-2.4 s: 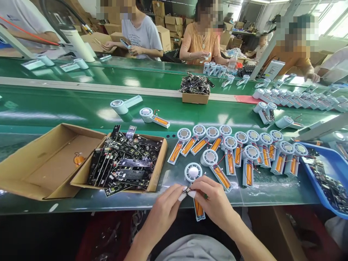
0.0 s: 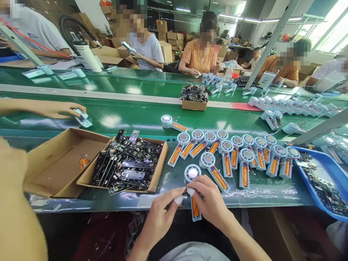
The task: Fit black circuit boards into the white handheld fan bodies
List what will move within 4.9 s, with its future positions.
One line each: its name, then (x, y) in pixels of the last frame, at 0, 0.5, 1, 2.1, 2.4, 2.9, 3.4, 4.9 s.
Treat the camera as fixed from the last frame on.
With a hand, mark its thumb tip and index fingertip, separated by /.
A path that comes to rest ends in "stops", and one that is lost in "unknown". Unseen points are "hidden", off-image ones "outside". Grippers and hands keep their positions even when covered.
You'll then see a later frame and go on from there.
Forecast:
white handheld fan body: (194, 186) (193, 186) (192, 187) (192, 187) (192, 188) (193, 195) (192, 188) (188, 179)
black circuit board: (184, 191) (178, 197) (174, 196) (181, 198) (201, 215) (202, 221) (203, 201) (190, 207)
left hand: (180, 196)/(187, 191) (177, 199)/(188, 185) (175, 197)/(181, 182) (178, 199)/(191, 191) (179, 205)/(191, 194) (197, 195)/(195, 187) (192, 190)/(188, 183) (189, 188)/(187, 180)
right hand: (192, 187)/(184, 189) (200, 190)/(193, 192) (189, 191)/(187, 193) (190, 189)/(183, 192) (191, 195)/(189, 188) (198, 206)/(198, 201) (210, 199)/(205, 201) (198, 206)/(192, 182)

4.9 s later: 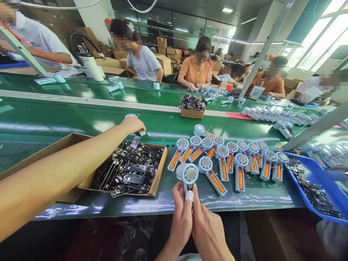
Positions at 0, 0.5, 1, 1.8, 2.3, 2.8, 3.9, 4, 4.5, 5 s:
white handheld fan body: (188, 182) (196, 182) (187, 179) stops
white handheld fan body: (211, 174) (211, 174) (211, 174) (206, 169) (204, 182) (206, 191) (205, 186) (205, 185) (206, 194) (206, 194)
black circuit board: (192, 203) (197, 190) (177, 187) stops
black circuit board: hidden hidden hidden (201, 208) (194, 202) (187, 196) (195, 196) (195, 195) (198, 195) (191, 198)
left hand: (188, 190)/(186, 183) (155, 168)/(162, 168) (135, 169)/(142, 160) (204, 210)/(204, 205) unknown
right hand: (197, 209)/(191, 185) (201, 201)/(202, 183) (224, 195)/(221, 178) (211, 175)/(207, 174) (202, 196)/(202, 197) (203, 199)/(198, 197) (203, 194)/(198, 198) (203, 193)/(197, 196) (204, 194)/(196, 193) (219, 191)/(214, 187)

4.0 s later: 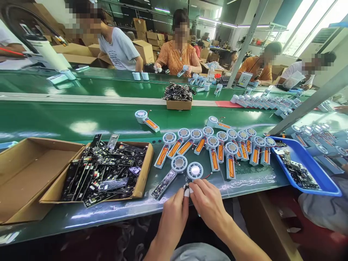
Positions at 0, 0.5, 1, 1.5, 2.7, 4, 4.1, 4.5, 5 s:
white handheld fan body: (195, 178) (196, 187) (196, 187) (197, 186) (196, 186) (194, 180) (194, 180) (196, 186) (197, 187)
black circuit board: (185, 189) (188, 189) (182, 193) (183, 190) (183, 192) (185, 190) (185, 189) (184, 191) (211, 205)
left hand: (184, 193)/(188, 200) (183, 193)/(191, 197) (181, 196)/(183, 186) (181, 196)/(186, 192) (181, 194)/(191, 188) (181, 199)/(187, 187) (180, 200)/(187, 187) (182, 193)/(191, 187) (198, 196)/(192, 188)
right hand: (193, 187)/(187, 190) (194, 187)/(186, 187) (210, 182)/(204, 179) (193, 186)/(186, 188) (192, 186)/(186, 190) (192, 187)/(187, 192) (191, 187)/(185, 192) (190, 186)/(185, 189) (199, 188)/(200, 190)

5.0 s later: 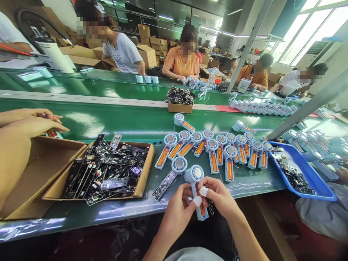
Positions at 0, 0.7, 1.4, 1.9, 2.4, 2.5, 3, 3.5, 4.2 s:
white handheld fan body: (172, 175) (172, 175) (172, 175) (172, 175) (172, 175) (172, 175) (172, 175) (172, 175) (192, 175)
white handheld fan body: (197, 188) (191, 183) (199, 189) (199, 184) (200, 190) (199, 190) (198, 179) (206, 183) (201, 175)
black circuit board: (165, 186) (165, 186) (165, 186) (165, 186) (165, 186) (165, 186) (165, 186) (165, 186) (202, 189)
black circuit board: (210, 206) (215, 194) (220, 207) (218, 201) (224, 210) (223, 211) (209, 198) (216, 197) (209, 184)
left hand: (197, 197)/(192, 189) (190, 187)/(192, 180) (198, 196)/(198, 183) (196, 188)/(198, 186) (198, 187)/(201, 188) (195, 184)/(199, 187) (195, 187)/(190, 177) (172, 185)/(175, 179) (158, 194)/(171, 196)
right hand: (199, 189)/(199, 191) (209, 188)/(203, 184) (202, 190)/(206, 216) (205, 205)/(204, 189) (208, 213)/(208, 196) (207, 213)/(207, 195) (204, 200)/(204, 179) (210, 207)/(207, 184) (203, 195)/(200, 187)

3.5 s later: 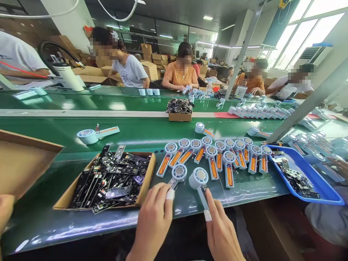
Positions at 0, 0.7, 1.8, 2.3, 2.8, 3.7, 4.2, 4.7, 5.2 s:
white handheld fan body: (177, 178) (190, 180) (234, 130) stops
white handheld fan body: (201, 186) (196, 177) (236, 126) stops
white handheld fan body: (167, 158) (167, 158) (167, 158) (162, 170) (191, 182) (193, 185) (195, 189) (194, 193) (192, 197)
white handheld fan body: (203, 130) (203, 130) (208, 125) (198, 171) (204, 168) stops
black circuit board: (172, 186) (199, 194) hidden (236, 132) stops
black circuit board: (206, 196) (203, 187) (240, 132) stops
black circuit board: hidden hidden hidden hidden hidden (157, 187) (196, 193) (176, 198) (172, 207)
left hand: (172, 192)/(176, 186) (160, 202)/(172, 204) (178, 190)/(181, 188) (162, 181)/(160, 175) (180, 202)/(188, 193) (157, 187)/(159, 183) (196, 192)/(200, 190) (188, 197)/(190, 196) (184, 204)/(177, 189)
right hand: (211, 214)/(206, 190) (204, 202)/(201, 194) (205, 131)/(207, 128) (201, 191)/(192, 183) (193, 192)/(201, 173) (199, 186)/(195, 189) (195, 176)/(192, 179) (196, 199)/(182, 196) (191, 199)/(183, 199)

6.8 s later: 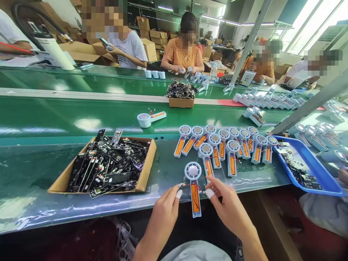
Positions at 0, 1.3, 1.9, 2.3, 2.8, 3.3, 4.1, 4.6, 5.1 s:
black circuit board: (181, 187) (179, 194) (179, 199) (183, 192) (177, 191) (180, 198) (178, 194) (181, 189) (183, 190)
left hand: (177, 193)/(184, 186) (183, 192)/(187, 198) (181, 198)/(186, 188) (178, 198)/(189, 189) (179, 192)/(182, 181) (171, 207)/(191, 195) (177, 197)/(179, 185) (179, 201)/(185, 188) (179, 197)/(189, 189)
right hand: (211, 190)/(204, 179) (192, 193)/(179, 187) (195, 186)/(188, 189) (196, 185)/(188, 186) (204, 184)/(197, 177) (199, 183)/(191, 180) (194, 187)/(184, 187) (193, 186)/(183, 186) (189, 186)/(181, 186)

